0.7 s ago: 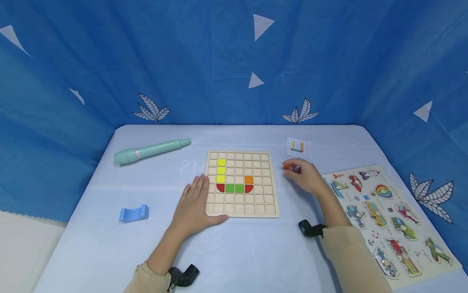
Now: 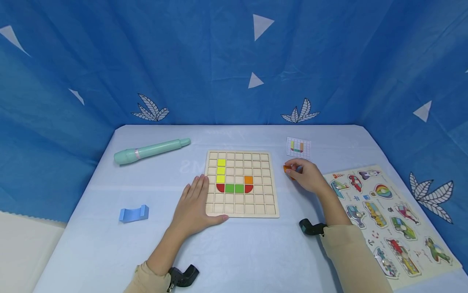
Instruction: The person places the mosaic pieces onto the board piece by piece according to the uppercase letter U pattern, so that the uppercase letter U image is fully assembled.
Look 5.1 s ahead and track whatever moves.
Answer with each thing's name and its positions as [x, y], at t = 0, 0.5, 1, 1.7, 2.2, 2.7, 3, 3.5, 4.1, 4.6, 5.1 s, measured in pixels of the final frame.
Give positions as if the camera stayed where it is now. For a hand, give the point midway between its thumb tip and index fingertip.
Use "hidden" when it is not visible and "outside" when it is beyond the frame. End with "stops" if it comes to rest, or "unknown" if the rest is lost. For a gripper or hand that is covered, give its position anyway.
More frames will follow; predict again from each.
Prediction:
orange square mosaic tile: [287, 168] [287, 168] [288, 168] [287, 168] [270, 168] [255, 170] [251, 169] [249, 169] stops
right hand: [287, 169] [287, 169] [287, 170] [285, 169] [268, 169] [253, 170] [248, 169] stops

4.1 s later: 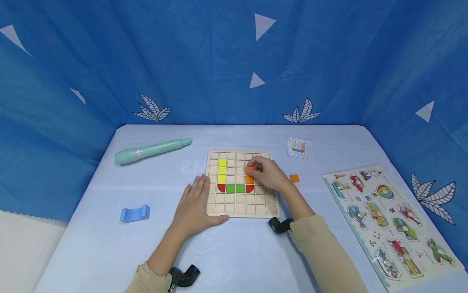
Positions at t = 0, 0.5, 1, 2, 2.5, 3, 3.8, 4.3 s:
right hand: [247, 170] [247, 170] [247, 169] [283, 171] [292, 172] [294, 173] [294, 178] [295, 180]

